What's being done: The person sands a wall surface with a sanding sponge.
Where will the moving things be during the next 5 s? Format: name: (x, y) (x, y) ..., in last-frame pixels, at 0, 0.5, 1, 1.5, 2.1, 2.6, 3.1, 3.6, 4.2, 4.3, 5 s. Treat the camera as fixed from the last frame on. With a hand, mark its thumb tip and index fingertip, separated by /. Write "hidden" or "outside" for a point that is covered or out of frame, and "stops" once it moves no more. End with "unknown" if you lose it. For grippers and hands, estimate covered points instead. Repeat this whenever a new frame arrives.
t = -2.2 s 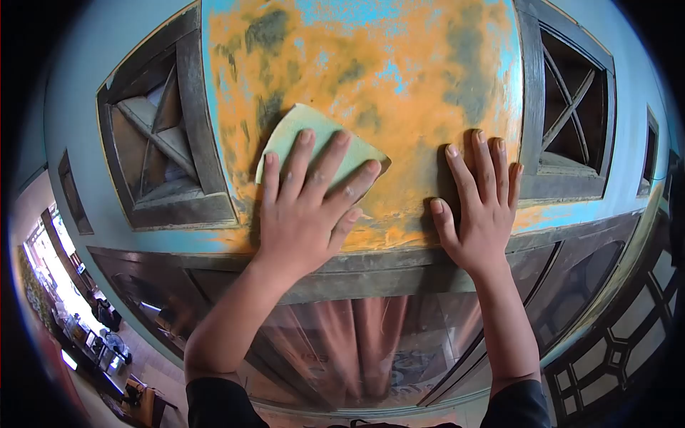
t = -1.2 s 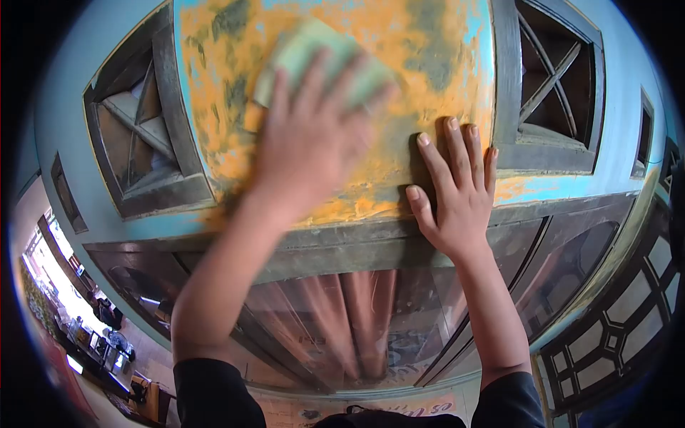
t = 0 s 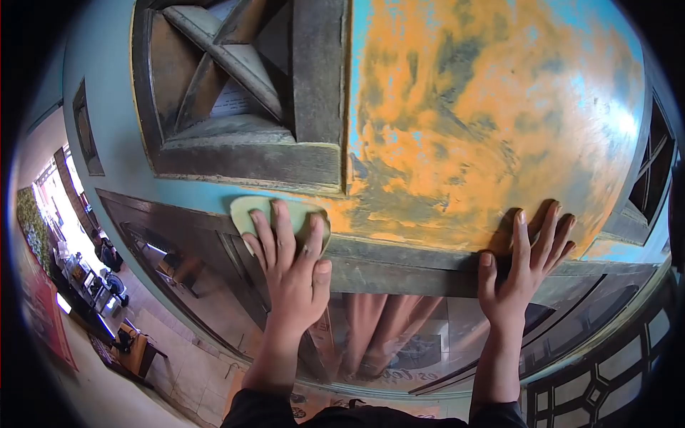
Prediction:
pale green sanding sheet: (280, 227) (276, 217) (281, 223) (273, 208) (281, 206) (293, 224) (283, 211) (292, 226) (290, 219) (285, 212) (278, 218)
left hand: (324, 260)/(319, 216) (319, 253)/(311, 211) (322, 256)/(315, 214) (320, 244)/(315, 203) (328, 245)/(325, 202) (339, 258)/(328, 209) (331, 247)/(324, 201) (333, 255)/(329, 210) (334, 252)/(331, 208) (332, 248)/(328, 203) (316, 255)/(311, 208)
right hand: (488, 251)/(516, 211) (497, 253)/(517, 214) (500, 258)/(517, 220) (499, 260)/(516, 221) (498, 262)/(516, 222) (497, 262)/(515, 223) (493, 264)/(513, 226) (490, 264)/(504, 229) (489, 262)/(506, 229) (489, 263)/(510, 228) (482, 261)/(506, 230)

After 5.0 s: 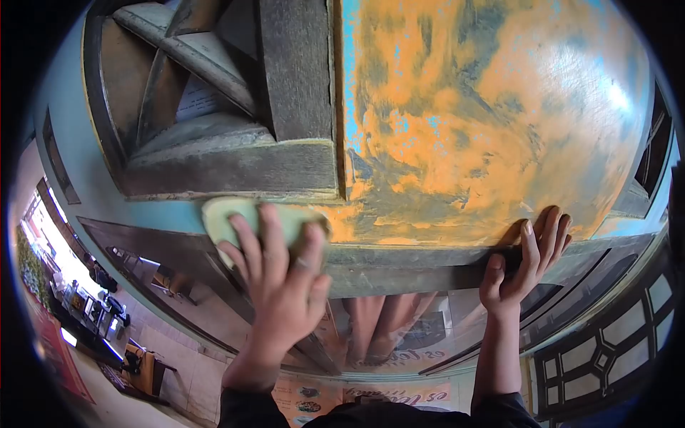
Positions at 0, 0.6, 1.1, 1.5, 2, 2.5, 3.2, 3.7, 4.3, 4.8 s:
pale green sanding sheet: (264, 232) (299, 227) (334, 222) (421, 227) (438, 210) (424, 163) (443, 68) (498, 157) (518, 151) (487, 89)
right hand: (499, 254)/(522, 218) (490, 261)/(508, 227) (553, 240)/(572, 208) (550, 241)/(570, 210) (551, 242)/(570, 211) (550, 242)/(569, 212) (550, 244)/(568, 213) (549, 245)/(567, 216) stops

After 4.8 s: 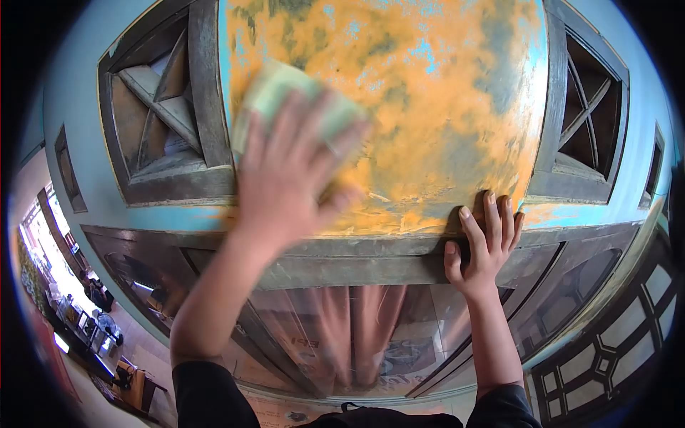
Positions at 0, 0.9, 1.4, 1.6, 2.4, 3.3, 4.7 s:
pale green sanding sheet: (295, 118) (309, 79) (335, 128) (342, 150) (396, 202) (482, 141) (414, 206)
left hand: (359, 184)/(364, 120) (360, 144)/(378, 90) (385, 207)/(395, 148) (387, 227)/(397, 176) (415, 254)/(442, 219) (356, 189)/(344, 132) (305, 187)/(301, 131)
right hand: (452, 241)/(460, 209) (449, 169)/(451, 118) (458, 176)/(467, 132) (462, 182)/(477, 136) (498, 210)/(500, 148) (414, 211)/(434, 140) (371, 266)/(365, 211)

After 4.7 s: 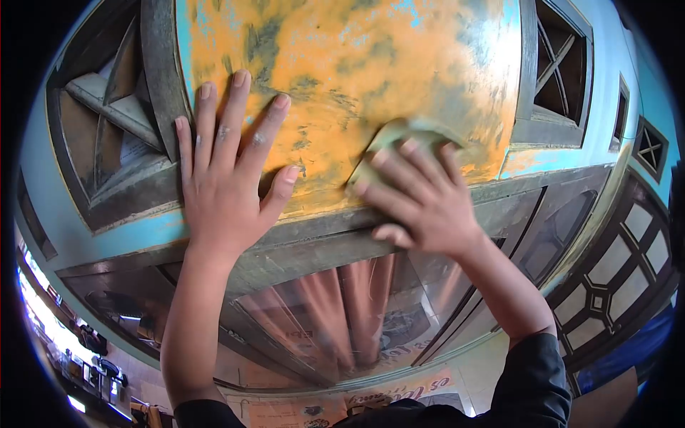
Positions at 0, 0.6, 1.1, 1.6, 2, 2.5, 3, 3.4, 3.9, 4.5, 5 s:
pale green sanding sheet: (407, 166) (470, 112) (398, 160) (439, 130) (400, 168) (422, 176) (427, 206) (510, 181) (504, 174) (511, 150) (515, 146)
right hand: (372, 237)/(356, 179) (451, 165)/(435, 121) (368, 230)/(352, 172) (381, 192)/(397, 123) (348, 237)/(348, 173) (366, 222)/(380, 166) (378, 248)/(393, 199) (453, 196)/(490, 156) (462, 203)/(487, 156) (468, 195)/(478, 136) (470, 192)/(484, 131)

